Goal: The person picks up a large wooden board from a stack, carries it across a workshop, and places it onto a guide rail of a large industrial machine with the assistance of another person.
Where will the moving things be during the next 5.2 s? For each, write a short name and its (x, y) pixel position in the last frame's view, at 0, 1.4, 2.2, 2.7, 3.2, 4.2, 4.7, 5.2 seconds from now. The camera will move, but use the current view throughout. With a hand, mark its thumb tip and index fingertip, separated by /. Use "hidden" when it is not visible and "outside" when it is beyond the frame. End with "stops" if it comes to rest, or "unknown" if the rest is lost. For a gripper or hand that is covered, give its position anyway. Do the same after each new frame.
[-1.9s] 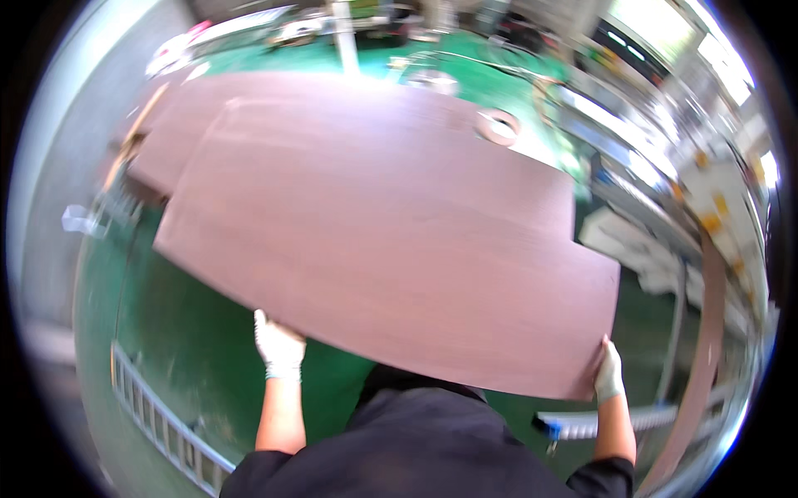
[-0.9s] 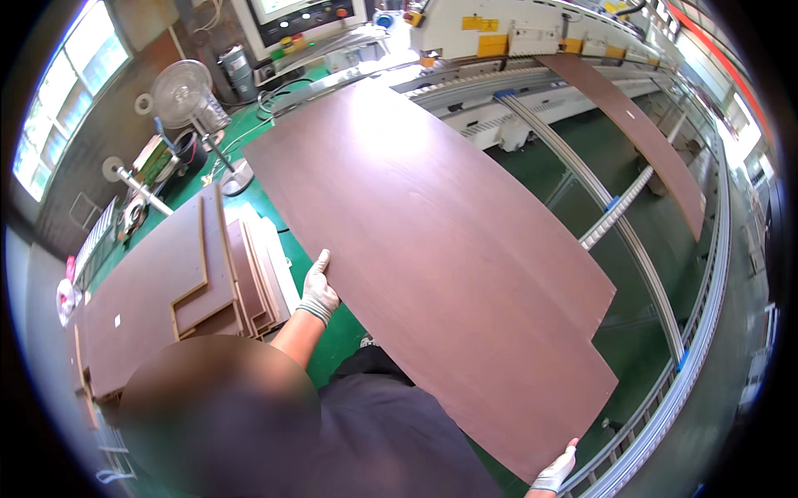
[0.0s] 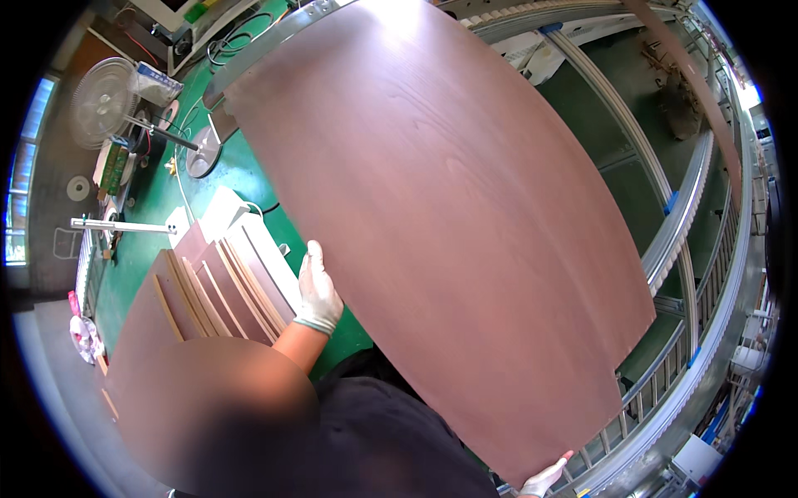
brown wooden board with a notched corner: (449, 237) (603, 177) (591, 33) stops
left hand: (310, 243)/(330, 236) (466, 92)/(475, 99) (604, 448)/(614, 439) (616, 450)/(618, 441) (619, 447)/(630, 435) (711, 318)/(707, 313) (734, 256)/(733, 245) (742, 198)/(742, 187)
right hand: (567, 452)/(558, 444) (604, 353)/(629, 350) outside outside (584, 488)/(583, 487) (674, 393)/(669, 395) (719, 299)/(716, 300) (723, 276)/(720, 279)

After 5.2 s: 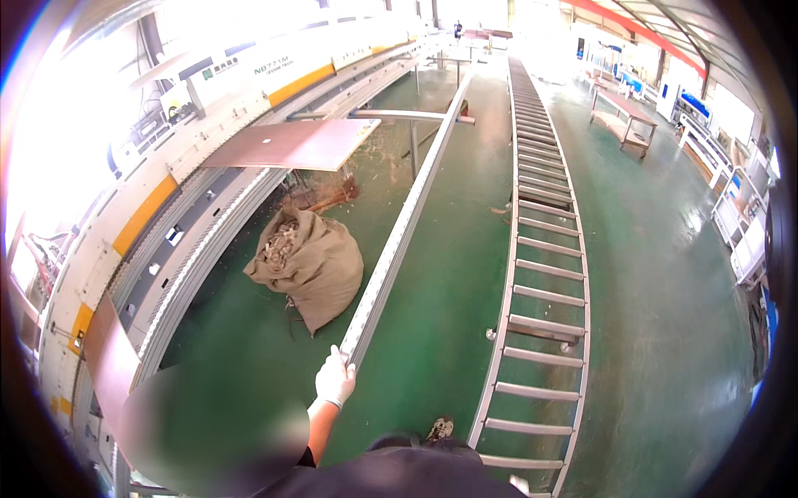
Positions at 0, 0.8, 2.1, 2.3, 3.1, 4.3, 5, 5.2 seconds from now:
left hand: (349, 366)/(328, 346) (434, 153)/(421, 145) (461, 89)/(452, 87) (461, 82)/(453, 81) (471, 64)/(466, 64) (475, 53)/(473, 55) stops
right hand: (501, 464)/(502, 468) (541, 297)/(543, 307) (525, 139)/(528, 144) (515, 97)/(514, 99) (516, 97)/(517, 100) (514, 71)/(515, 72) stops

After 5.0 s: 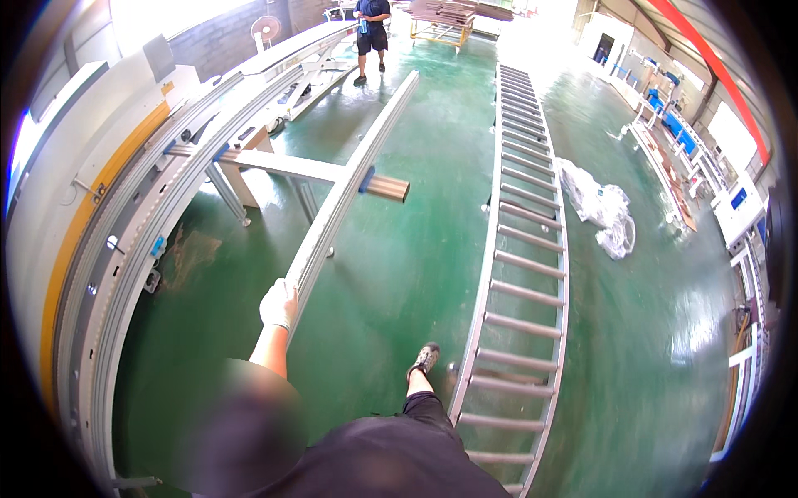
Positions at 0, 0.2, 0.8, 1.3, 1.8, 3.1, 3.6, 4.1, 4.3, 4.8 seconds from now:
left hand: (291, 283)/(283, 288) (313, 238)/(306, 246) (385, 129)/(379, 137) (410, 96)/(401, 97) (418, 96)/(412, 100) (314, 85)/(308, 93) (295, 89)/(289, 90) (287, 85)/(279, 88) (268, 60)/(260, 62) (247, 40)/(235, 41)
right hand: (473, 474)/(473, 481) (491, 392)/(493, 401) (514, 214)/(514, 220) (503, 169)/(503, 174) (461, 92)/(461, 96) (344, 94)/(344, 98) (341, 83)/(342, 86) (329, 78)/(329, 80) (332, 83)/(331, 86) (347, 85)/(348, 88)

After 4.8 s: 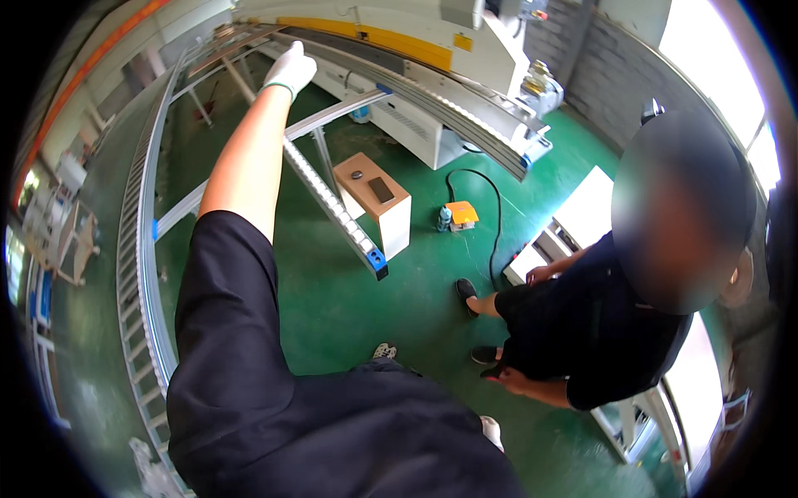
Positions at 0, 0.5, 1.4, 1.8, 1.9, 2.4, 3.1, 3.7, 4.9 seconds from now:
left hand: (316, 60)/(307, 43) (534, 420)/(559, 422) (342, 316)/(352, 319) (351, 244)/(333, 233) (368, 240)/(352, 229) (407, 258)/(400, 255) (395, 244)/(388, 247) (458, 258)/(448, 264) (379, 247)/(363, 253)
right hand: (484, 419)/(480, 416) (574, 455)/(577, 454) (460, 452)/(462, 453) (482, 347)/(479, 350) (491, 315)/(488, 318) (566, 196)/(561, 194) (576, 280)/(576, 284) (540, 304)/(541, 310) (537, 171)/(542, 156)

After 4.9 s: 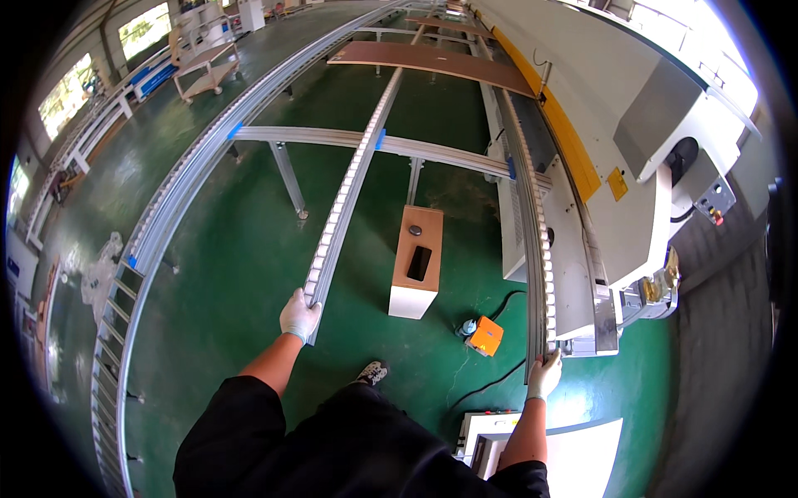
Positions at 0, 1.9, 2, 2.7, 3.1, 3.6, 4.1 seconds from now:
rectangular brown wooden board with stickers: (434, 62) (434, 62) (434, 62) (434, 62) (434, 62) (382, 187) (396, 245)
left hand: (319, 303)/(304, 295) (332, 306)/(319, 287) (312, 305)/(298, 287) (290, 238)/(295, 231) (217, 233)/(223, 233) (210, 200)/(209, 199) (215, 209)/(222, 215)
right hand: (541, 358)/(560, 349) (484, 390)/(487, 388) (398, 419)/(398, 420) (459, 437)/(449, 434) (432, 331)/(417, 320) (416, 375)/(408, 365) (451, 348)/(442, 339)

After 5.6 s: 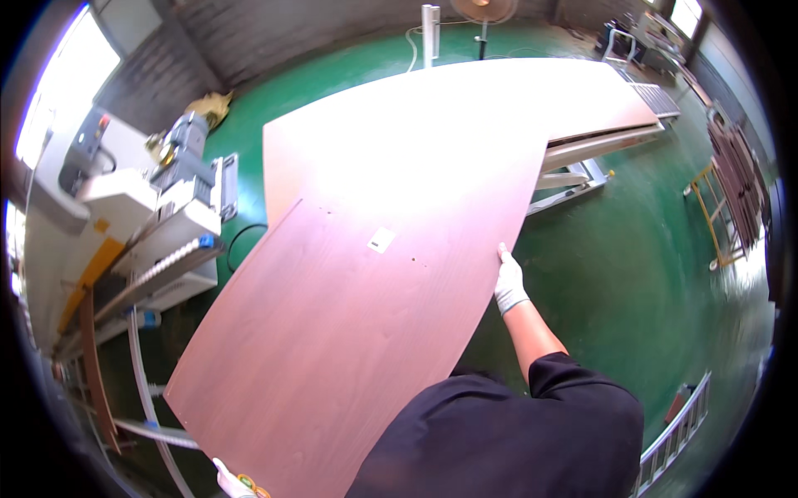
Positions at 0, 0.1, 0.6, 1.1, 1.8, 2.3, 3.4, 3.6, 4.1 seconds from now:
brown wooden board with a notched corner: (95, 367) (95, 367) (95, 367) (95, 367) (95, 367) (95, 367) (95, 367) (95, 367) (154, 420)
rectangular brown wooden board with stickers: (362, 293) (393, 254) (477, 148) (529, 126) (536, 109) (518, 119) hidden hidden hidden
left hand: (214, 456)/(225, 458) (199, 408)/(213, 408) (303, 168)/(311, 186) (417, 128)/(402, 130) (452, 165)/(435, 156) (469, 174)/(458, 179) (252, 497)/outside (227, 495)/outside (220, 491)/(231, 489)
right hand: (501, 242)/(491, 241) (526, 241)/(515, 239) (566, 177)/(569, 183) (580, 143)/(588, 141) (585, 150)/(593, 145) (550, 126)/(557, 116) (246, 269)/(252, 278) (221, 280)/(229, 293) (217, 283)/(221, 292)

